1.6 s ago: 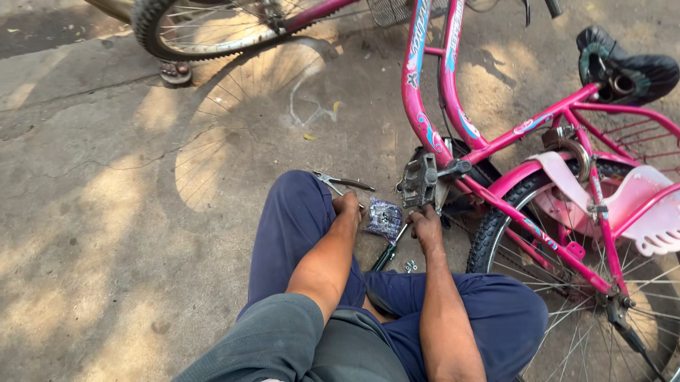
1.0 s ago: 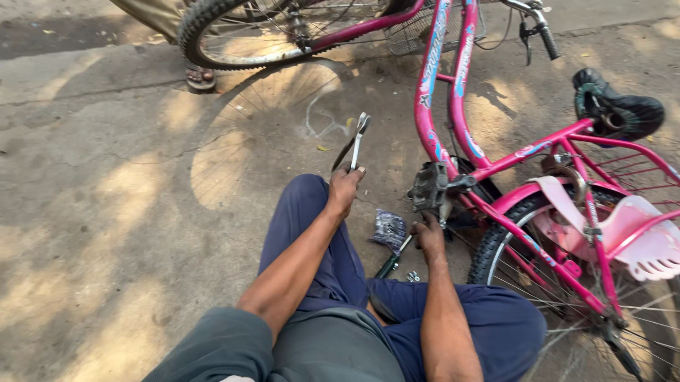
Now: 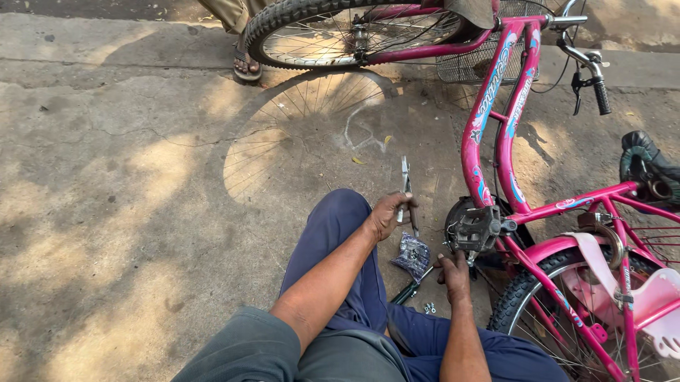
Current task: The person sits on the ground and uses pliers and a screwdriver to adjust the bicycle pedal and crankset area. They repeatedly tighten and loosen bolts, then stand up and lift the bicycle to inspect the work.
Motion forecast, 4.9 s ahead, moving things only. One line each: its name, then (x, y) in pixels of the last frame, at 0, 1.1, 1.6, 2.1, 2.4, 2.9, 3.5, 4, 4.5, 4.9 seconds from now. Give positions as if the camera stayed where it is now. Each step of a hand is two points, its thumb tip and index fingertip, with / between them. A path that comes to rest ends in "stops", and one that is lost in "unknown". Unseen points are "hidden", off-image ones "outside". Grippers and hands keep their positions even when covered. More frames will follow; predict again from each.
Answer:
silver metal pliers: (406, 191) (423, 231) (416, 233) (409, 228) (410, 246) (403, 266) (402, 250) (398, 256) (402, 262) (399, 250)
left hand: (407, 195)/(412, 201) (429, 228)/(429, 239) (423, 238)/(423, 246) (424, 229)/(419, 238) (416, 265)/(421, 265) (399, 281)/(403, 279) (388, 264)/(396, 255) (395, 272)/(402, 267) (399, 276)/(410, 275) (384, 261)/(393, 253)

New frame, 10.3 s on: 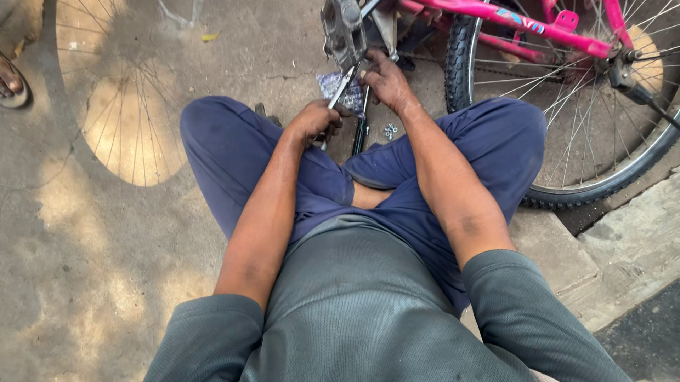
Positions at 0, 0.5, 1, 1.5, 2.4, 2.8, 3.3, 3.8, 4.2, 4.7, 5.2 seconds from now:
silver metal pliers: (334, 102) (332, 101) (333, 101) (330, 98) (329, 100) (335, 102) (334, 81) (348, 90) (347, 87) (343, 85) (341, 85)
left hand: (337, 118)/(344, 113) (333, 121)/(339, 111) (335, 114)/(342, 109) (333, 116)/(338, 105) (329, 114)/(331, 108) (338, 118)/(345, 111) (331, 102)/(327, 95) (339, 110)/(340, 108) (339, 106)/(340, 102) (335, 105)/(335, 99) (332, 104)/(333, 100)
right hand: (363, 73)/(364, 51) (363, 74)/(366, 52) (363, 74)/(365, 53) (363, 74)/(365, 53) (362, 74)/(365, 53) (363, 75)/(367, 54) (364, 68)/(365, 57) (371, 63)/(372, 56) (369, 59)/(370, 44) (358, 57)/(361, 30) (354, 60)/(364, 25)

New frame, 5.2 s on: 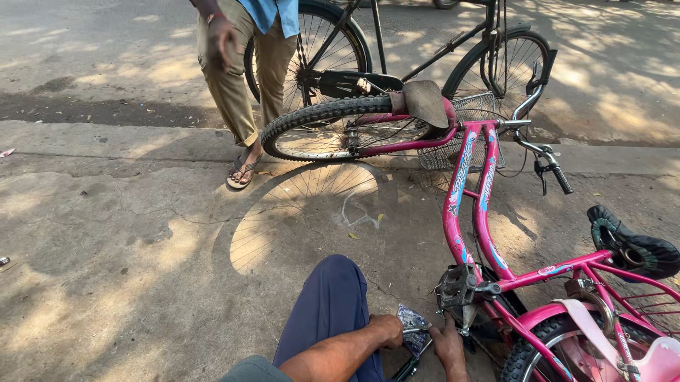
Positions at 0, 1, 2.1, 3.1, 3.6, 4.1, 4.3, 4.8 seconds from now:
left hand: (394, 338)/(394, 336) (402, 340)/(399, 339) (416, 341)/(410, 341) (396, 354)/(398, 357) (402, 351)/(401, 352) (396, 352)/(394, 346) (398, 352)/(396, 351) (392, 336)/(390, 332)
right hand: (430, 322)/(448, 308) (436, 316)/(443, 311) (432, 318)/(444, 311) (437, 340)/(439, 325) (436, 341)/(441, 326) (436, 338)/(441, 325) (435, 335)/(442, 320) (433, 332)/(436, 321)

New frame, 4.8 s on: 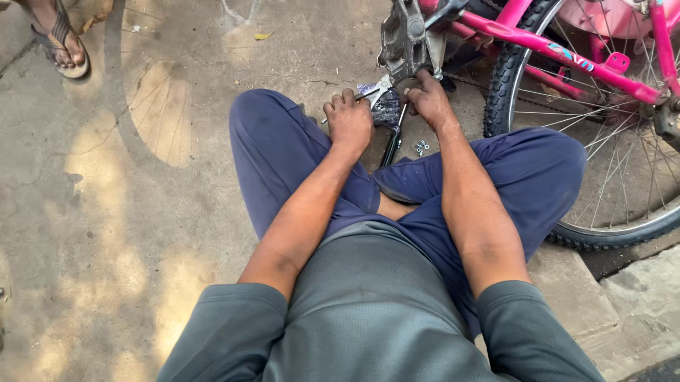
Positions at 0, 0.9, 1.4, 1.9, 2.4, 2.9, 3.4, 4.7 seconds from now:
silver metal pliers: (367, 95) (366, 98) (374, 110) (361, 99) (374, 109) (371, 109) (376, 110) (377, 110)
left hand: (363, 117)/(359, 114) (363, 114)/(359, 103) (376, 126)/(377, 125) (360, 117)/(358, 110) (379, 123)/(374, 121) (382, 120)/(377, 116) stops

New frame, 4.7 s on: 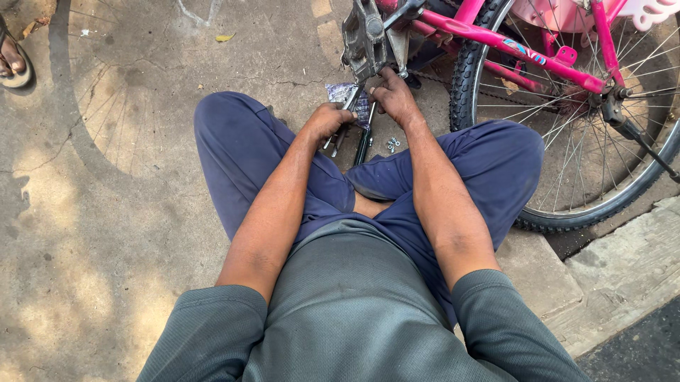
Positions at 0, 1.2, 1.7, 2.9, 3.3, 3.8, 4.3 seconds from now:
silver metal pliers: (346, 108) (354, 94) (356, 95) (347, 109) (340, 104) (348, 107) (333, 95)
left hand: (355, 115)/(350, 119) (368, 109)/(356, 107) (369, 107)/(362, 110) (355, 119)/(351, 117) (340, 113)/(335, 110) (359, 117)/(352, 118) (337, 110)/(333, 107)
right hand: (372, 90)/(372, 72) (380, 68)/(377, 65) (380, 71)/(377, 66) (375, 83)/(374, 69) stops

